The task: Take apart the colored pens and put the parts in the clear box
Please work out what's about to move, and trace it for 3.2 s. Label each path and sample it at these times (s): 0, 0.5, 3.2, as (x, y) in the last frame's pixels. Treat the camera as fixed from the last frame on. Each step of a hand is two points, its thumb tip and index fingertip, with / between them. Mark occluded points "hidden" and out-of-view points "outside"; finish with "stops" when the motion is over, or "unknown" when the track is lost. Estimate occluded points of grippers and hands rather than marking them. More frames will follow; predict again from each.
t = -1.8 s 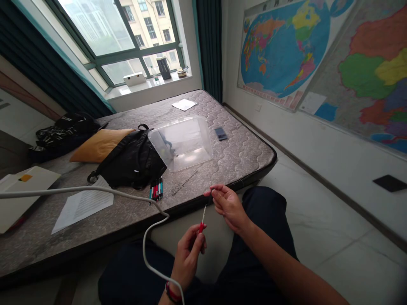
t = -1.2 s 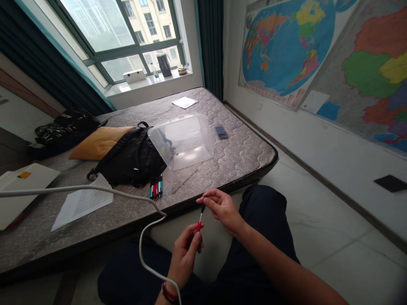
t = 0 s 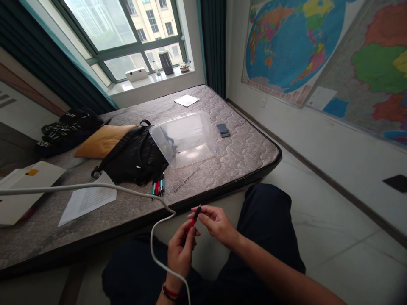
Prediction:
right hand: (199, 213)/(193, 211) (194, 223)/(196, 217) unknown

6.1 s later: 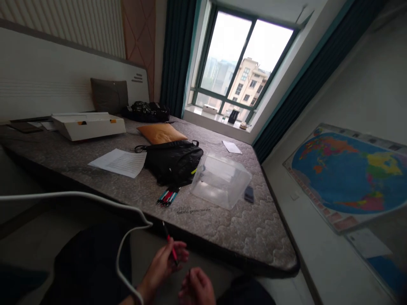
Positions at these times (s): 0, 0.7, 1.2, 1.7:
red pen: (172, 247) (179, 247) (181, 247) (179, 255)
left hand: (176, 237)/(184, 246) (182, 238)/(186, 242) (186, 242)/(188, 246) (183, 245)/(188, 251)

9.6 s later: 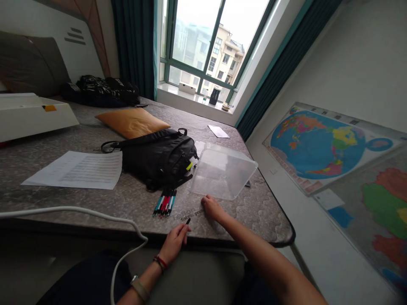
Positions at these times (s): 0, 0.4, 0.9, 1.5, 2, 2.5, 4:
red pen: (186, 224) (186, 226) (185, 225) (185, 225) (187, 223) (188, 225) (194, 236)
left hand: (188, 226)/(191, 232) (189, 229)/(190, 234) (188, 227)/(188, 232) (188, 227)/(189, 230) (189, 227)/(191, 229) (190, 229)/(192, 231) (193, 235)/(195, 248)
right hand: (205, 204)/(202, 205) (205, 213)/(202, 206) (206, 211)/(205, 211) (195, 214)/(195, 219) (191, 219)/(192, 219) (192, 219)/(195, 225) (197, 229)/(201, 234)

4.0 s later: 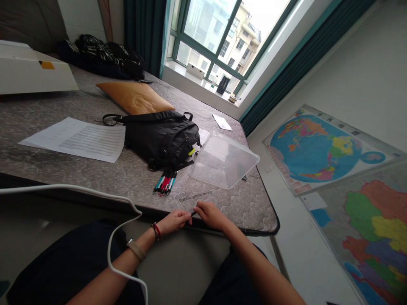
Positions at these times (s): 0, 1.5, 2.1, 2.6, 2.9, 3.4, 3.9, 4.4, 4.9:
red pen: (192, 214) (193, 214) (186, 209) (177, 199) (159, 177) (170, 176) hidden hidden hidden
left hand: (192, 214)/(191, 225) (193, 215)/(191, 225) (189, 211)/(191, 210) (183, 202)/(179, 196) (163, 180)/(156, 178) (178, 186)/(173, 186) (176, 189)/(170, 187) (174, 189)/(170, 189) (197, 191)/(187, 193)
right hand: (195, 209)/(198, 214) (196, 208)/(201, 216) (214, 200)/(213, 204) (224, 200)/(226, 195) stops

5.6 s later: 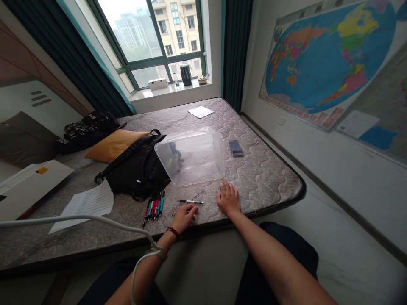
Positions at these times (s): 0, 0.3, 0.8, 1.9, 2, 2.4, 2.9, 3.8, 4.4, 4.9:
left hand: (199, 207)/(199, 212) (198, 208)/(201, 201) (192, 205)/(197, 201) (192, 207)/(193, 204) (192, 207)/(193, 205) (193, 208)/(194, 203) (193, 208)/(193, 205) stops
right hand: (220, 194)/(220, 186) (220, 193)/(220, 186) (221, 193)/(220, 187) (196, 198)/(199, 208) (196, 198)/(198, 210) (195, 198)/(198, 208) (196, 198)/(197, 207) (196, 196)/(197, 208) (194, 197)/(198, 205) (194, 197)/(199, 204)

